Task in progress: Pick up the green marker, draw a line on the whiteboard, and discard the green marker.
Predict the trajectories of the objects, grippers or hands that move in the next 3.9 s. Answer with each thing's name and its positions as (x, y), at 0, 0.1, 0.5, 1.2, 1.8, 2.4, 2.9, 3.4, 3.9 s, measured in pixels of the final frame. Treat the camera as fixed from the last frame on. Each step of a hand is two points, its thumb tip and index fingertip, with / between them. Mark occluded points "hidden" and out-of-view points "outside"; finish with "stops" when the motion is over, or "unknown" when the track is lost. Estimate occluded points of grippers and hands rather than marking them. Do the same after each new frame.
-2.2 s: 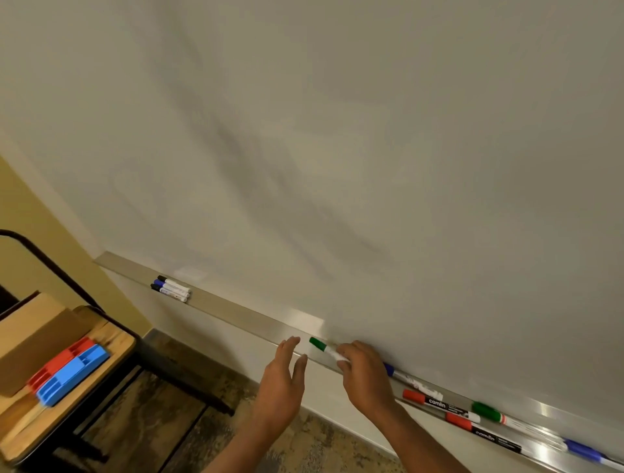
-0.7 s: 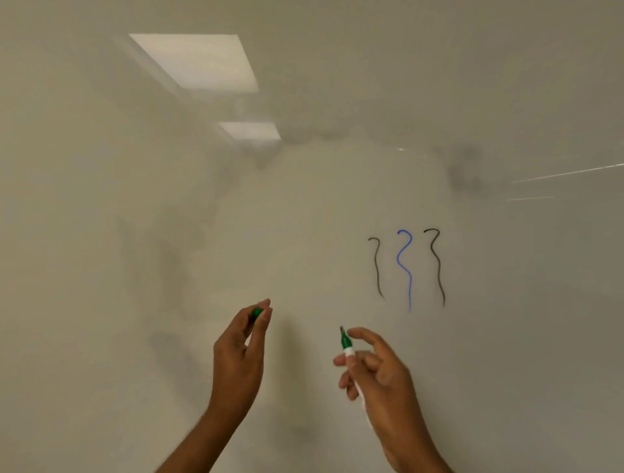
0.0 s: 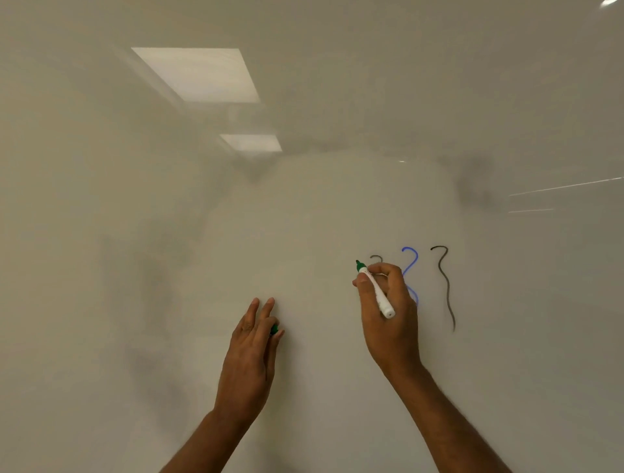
white marker with green cap: (376, 291) (366, 288) (374, 343) (356, 448) outside outside outside outside outside
left hand: (278, 334)/(280, 320) (279, 333)/(279, 313) (279, 334)/(279, 315) (302, 374)/(315, 360) outside/(470, 471) outside outside outside outside
right hand: (365, 276)/(365, 277) (355, 277)/(357, 273) (365, 329)/(364, 325) (348, 434)/(332, 425) outside outside outside outside outside

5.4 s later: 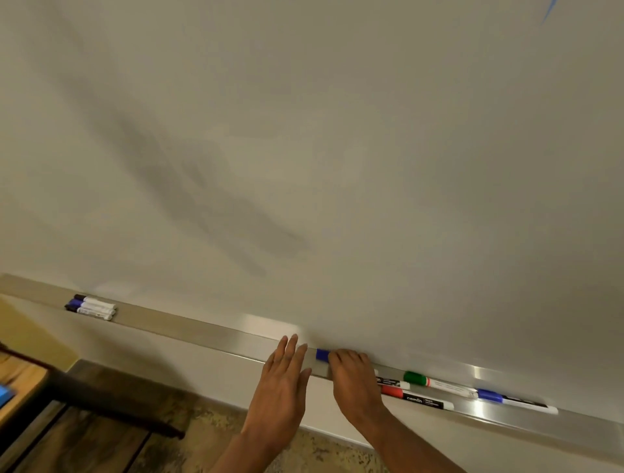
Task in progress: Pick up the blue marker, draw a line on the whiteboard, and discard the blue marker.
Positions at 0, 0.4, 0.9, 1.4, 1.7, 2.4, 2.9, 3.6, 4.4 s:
white marker with blue cap: (346, 361) (334, 351) (316, 291) (343, 192) (408, 162) outside outside (450, 16) hidden
left hand: (306, 368)/(303, 336) (300, 349)/(297, 333) (295, 277)/(312, 279) (321, 167)/(349, 184) outside outside outside outside unknown
right hand: (339, 397)/(331, 375) (327, 379)/(320, 353) (309, 293)/(308, 280) (319, 175)/(300, 202) (388, 150)/(359, 144) unknown

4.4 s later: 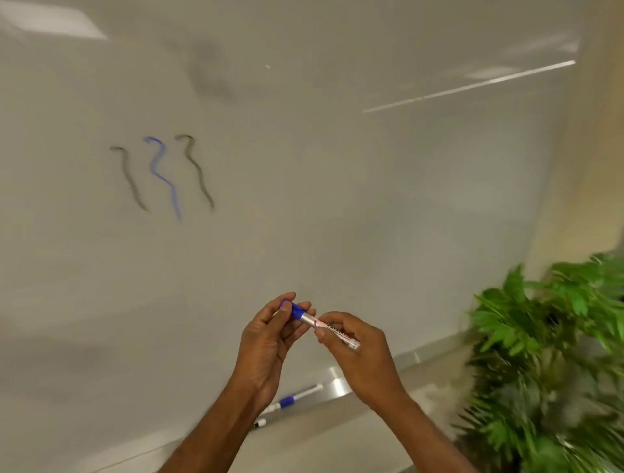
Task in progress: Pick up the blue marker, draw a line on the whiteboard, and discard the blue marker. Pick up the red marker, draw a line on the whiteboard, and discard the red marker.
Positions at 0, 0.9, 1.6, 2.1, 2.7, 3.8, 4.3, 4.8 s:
white marker with blue cap: (322, 326) outside outside outside hidden hidden hidden hidden
red marker with black label: (202, 446) (202, 446) (202, 446) (202, 446) (202, 446) (206, 438) (145, 389) (111, 321)
left hand: (286, 307)/(296, 298) (406, 450)/(392, 428) (413, 469)/(399, 447) (391, 452)/(379, 426) (231, 426)/(221, 399) (150, 429)/(141, 412) (132, 379)/(143, 380) (99, 304)/(123, 309)
right hand: (319, 329)/(316, 323) outside outside outside (274, 431)/(275, 418) (210, 445)/(195, 445) (145, 392)/(136, 386) (102, 313)/(88, 323)

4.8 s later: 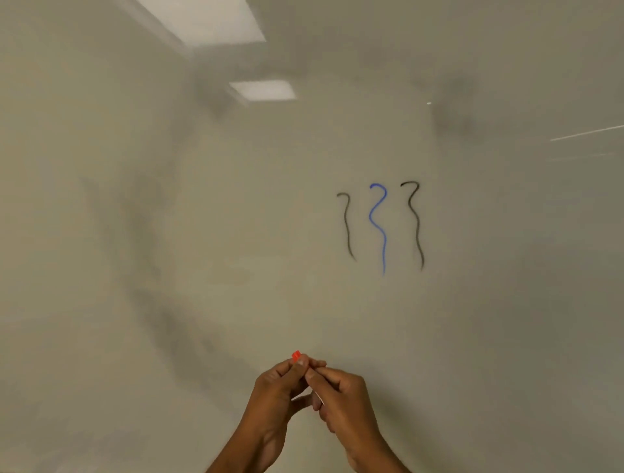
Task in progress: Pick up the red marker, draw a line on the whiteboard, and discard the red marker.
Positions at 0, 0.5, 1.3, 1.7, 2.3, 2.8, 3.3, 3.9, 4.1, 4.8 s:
red marker with black label: (314, 380) (354, 362) (341, 233) (339, 247) (339, 305) (324, 309) (282, 357) outside outside outside
left hand: (307, 357)/(324, 368) (246, 273)/(255, 275) (277, 258)/(268, 232) (278, 260)/(268, 232) (273, 257)/(295, 261) (292, 277)/(311, 278) (249, 333)/(266, 336) (79, 456)/(104, 460) (76, 466)/(96, 472) outside
right hand: (308, 368)/(297, 378) (336, 349)/(332, 370) (327, 215)/(316, 217) (327, 235)/(327, 235) (316, 303)/(317, 296) (320, 305)/(303, 292) (273, 352)/(259, 353) outside outside outside

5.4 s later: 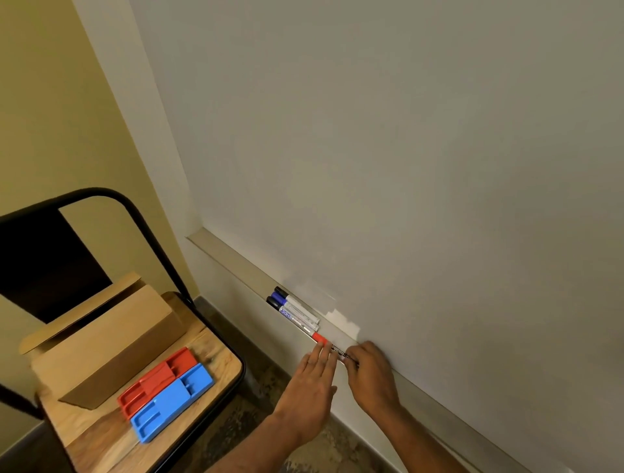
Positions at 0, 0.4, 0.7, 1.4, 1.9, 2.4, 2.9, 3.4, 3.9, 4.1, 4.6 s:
left hand: (339, 382)/(336, 348) (357, 392)/(353, 355) (435, 440)/(429, 394) outside outside outside unknown
right hand: (346, 358)/(345, 355) (367, 369)/(366, 360) (460, 439)/(455, 429) outside outside outside unknown

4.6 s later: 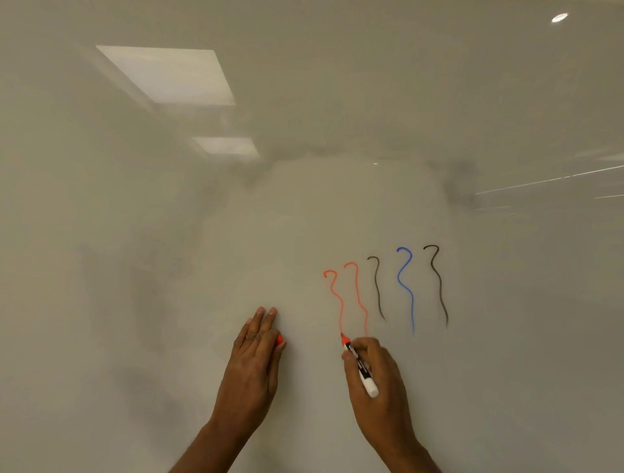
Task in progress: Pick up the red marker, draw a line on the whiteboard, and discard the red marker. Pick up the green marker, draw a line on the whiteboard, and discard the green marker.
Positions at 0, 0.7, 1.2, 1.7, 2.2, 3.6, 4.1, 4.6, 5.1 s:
red marker with black label: (360, 366) (325, 402) outside outside outside outside outside stops
left hand: (282, 345)/(278, 313) (284, 365)/(291, 350) outside/(223, 469) outside outside outside outside outside outside
right hand: (349, 356)/(350, 355) (329, 402)/(312, 393) outside outside outside outside outside outside outside

